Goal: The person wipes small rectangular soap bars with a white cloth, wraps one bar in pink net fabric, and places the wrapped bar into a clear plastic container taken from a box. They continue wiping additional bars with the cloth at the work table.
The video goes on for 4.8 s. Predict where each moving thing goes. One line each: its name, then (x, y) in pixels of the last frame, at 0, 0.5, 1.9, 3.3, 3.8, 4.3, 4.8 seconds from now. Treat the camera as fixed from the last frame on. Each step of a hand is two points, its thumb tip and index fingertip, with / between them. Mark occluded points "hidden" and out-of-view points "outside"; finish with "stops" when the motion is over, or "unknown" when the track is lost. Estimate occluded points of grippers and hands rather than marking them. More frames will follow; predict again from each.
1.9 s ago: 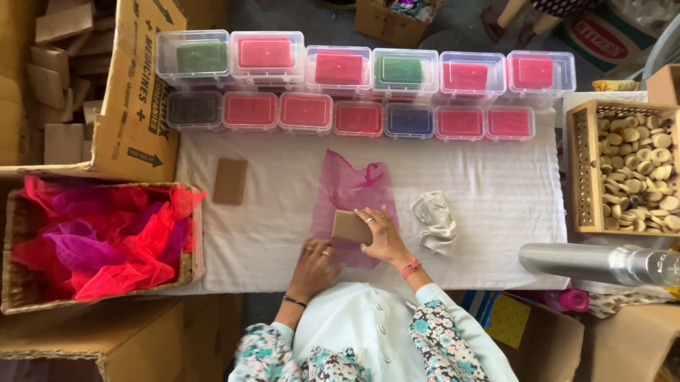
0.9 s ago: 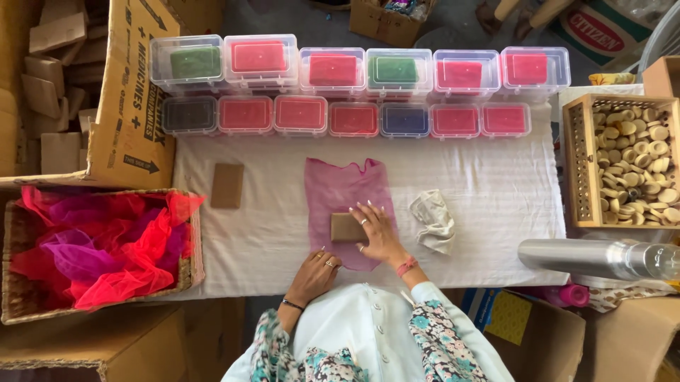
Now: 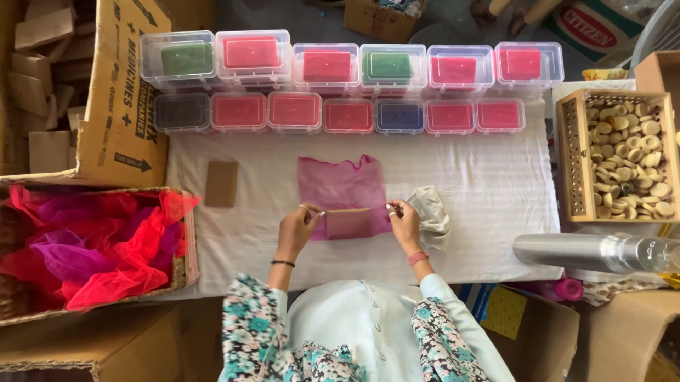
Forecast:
brown rectangular soap bar: (348, 224) (348, 226) (344, 242) (345, 244) (351, 246) stops
pink net fabric: (342, 196) (342, 198) (345, 208) (344, 208) (347, 211) stops
left hand: (321, 215)/(316, 211) (341, 222)/(333, 209) (342, 203)/(345, 190) (336, 250)/(335, 230) (346, 263)/(350, 230) stops
right hand: (388, 207)/(386, 204) (391, 204)/(396, 198) (352, 259)/(351, 222) (353, 262)/(351, 228) (373, 242)/(382, 217) (378, 210)/(381, 205) (356, 206)/(365, 169)

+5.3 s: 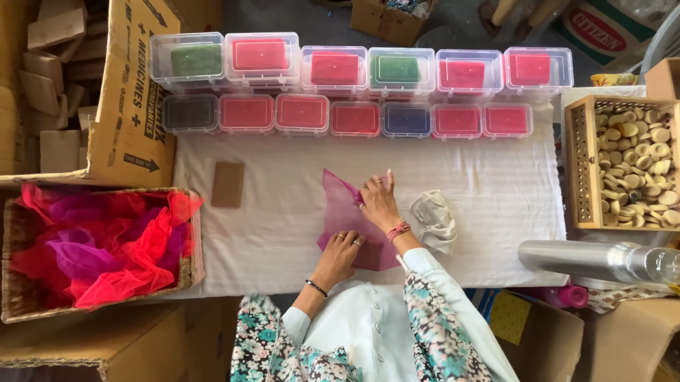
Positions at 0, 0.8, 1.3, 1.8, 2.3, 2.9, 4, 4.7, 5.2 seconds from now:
brown rectangular soap bar: (360, 254) (358, 240) (358, 235) (362, 236) (362, 242) (355, 242) (360, 230) stops
pink net fabric: (353, 221) (355, 210) (363, 223) (365, 230) (370, 235) (361, 238) (360, 229) stops
left hand: (350, 266)/(363, 237) (348, 246)/(359, 225) (357, 250)/(351, 219) (358, 251)/(351, 210) (354, 254)/(359, 243) (348, 259)/(345, 224) (348, 235)/(348, 227) (340, 222)/(344, 214) (341, 256)/(341, 251)
right hand: (360, 204)/(361, 193) (365, 195)/(365, 180) (368, 232)/(374, 225) (367, 251)/(368, 238) (369, 254)/(363, 240) (370, 255)/(365, 227) (376, 237)/(378, 229) (374, 236)/(368, 219) (373, 244)/(371, 222)

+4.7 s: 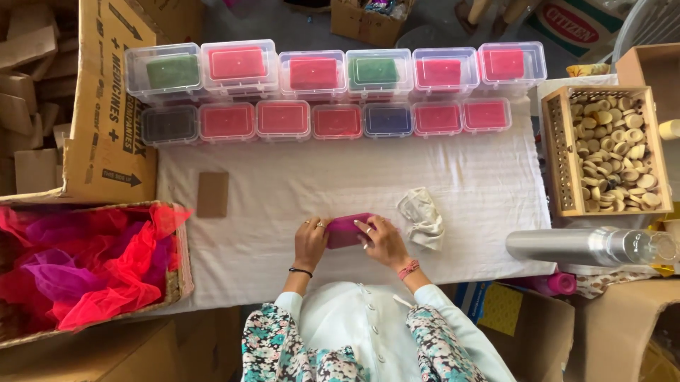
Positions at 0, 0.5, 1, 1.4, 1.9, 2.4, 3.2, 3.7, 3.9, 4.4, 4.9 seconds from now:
brown rectangular soap bar: (346, 231) (349, 233) (349, 237) (352, 238) (351, 245) (351, 214) (348, 226) (352, 228) (351, 229) (347, 228) (348, 209)
pink net fabric: (346, 230) (346, 235) (349, 238) (351, 237) (352, 244) (351, 212) (348, 226) (352, 228) (351, 229) (347, 228) (337, 203)
left hand: (328, 228)/(331, 219) (330, 262)/(330, 257) (329, 257)/(336, 242) (344, 257)/(343, 231) (341, 255)/(343, 242) (343, 203)/(341, 198) (327, 235)/(331, 229) (333, 239)/(334, 237) (335, 240)/(336, 239) (331, 234)/(330, 231) (341, 196)/(341, 185)
right hand: (363, 239)/(356, 223) (362, 248)/(359, 226) (380, 251)/(368, 242) (370, 251)/(368, 237) (364, 258)/(361, 241) (363, 206)/(364, 198) (365, 231)/(363, 211) (363, 242)/(360, 215) (365, 242)/(355, 211) (359, 246)/(350, 221) (341, 231)/(349, 205)

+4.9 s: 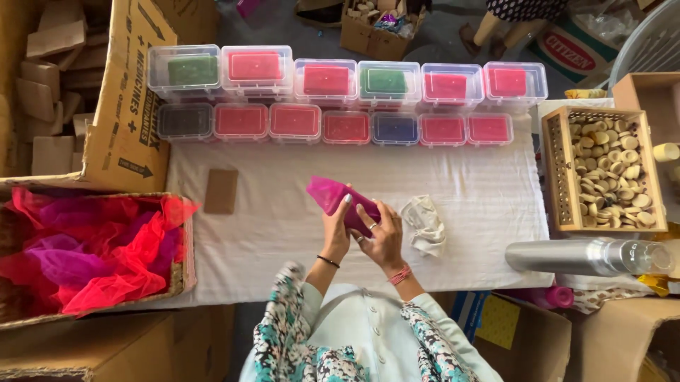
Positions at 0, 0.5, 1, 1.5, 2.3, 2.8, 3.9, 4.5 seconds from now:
brown rectangular soap bar: (355, 211) (350, 221) (361, 233) (362, 237) (368, 238) (374, 234) (373, 253) (360, 238)
pink net fabric: (344, 205) (344, 213) (359, 229) (359, 231) (368, 240) (376, 239) (376, 254) (364, 237)
left hand: (349, 198)/(348, 188) (345, 203)/(348, 194) (363, 218)/(367, 207) (363, 220)/(368, 207) (356, 217)/(365, 215) (370, 229)/(380, 218) (364, 251)/(373, 222) (351, 239)/(356, 222)
right hand: (347, 231)/(356, 206) (361, 237)/(369, 216) (363, 235)/(362, 231) (368, 227)/(363, 237) (369, 228)/(368, 240) (389, 223)/(375, 226) (371, 245)/(376, 250) (387, 236)/(378, 221)

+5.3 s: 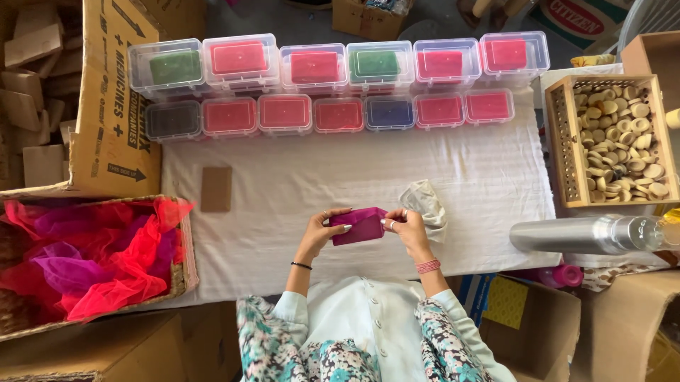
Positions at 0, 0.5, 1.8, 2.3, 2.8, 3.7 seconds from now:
brown rectangular soap bar: (356, 226) (359, 221) (353, 218) (356, 218) (356, 204) (351, 193)
pink net fabric: (358, 225) (360, 221) (353, 218) (356, 218) (356, 204) (351, 193)
left hand: (347, 228)/(348, 211) (358, 226)/(356, 209) (348, 221)/(348, 210) (350, 239)/(348, 211) (349, 213)/(348, 198) (347, 179)/(339, 166)
right hand: (385, 219)/(386, 217) (380, 214)/(383, 211) (367, 217)/(368, 211) (371, 232)/(364, 211) (365, 211)/(366, 198) (358, 179)/(362, 174)

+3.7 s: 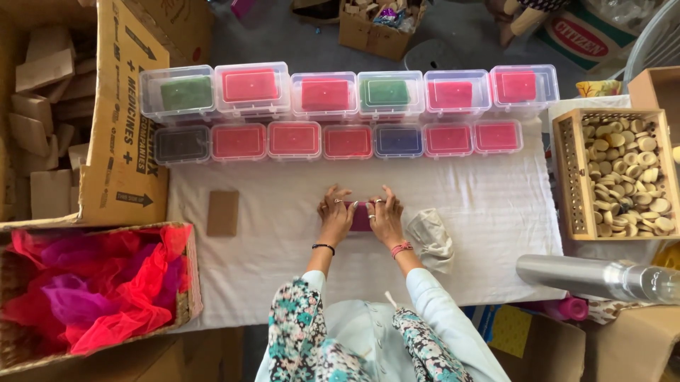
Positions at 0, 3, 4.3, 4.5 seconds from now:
brown rectangular soap bar: (359, 216) (353, 248) stops
pink net fabric: (359, 216) (353, 249) stops
white wiping cloth: (431, 241) hidden (346, 250) (362, 239)
clear plastic container: hidden outside (362, 279) (358, 274)
left hand: (356, 204)/(348, 190) outside (341, 265)/(362, 255) (339, 266)/(368, 257)

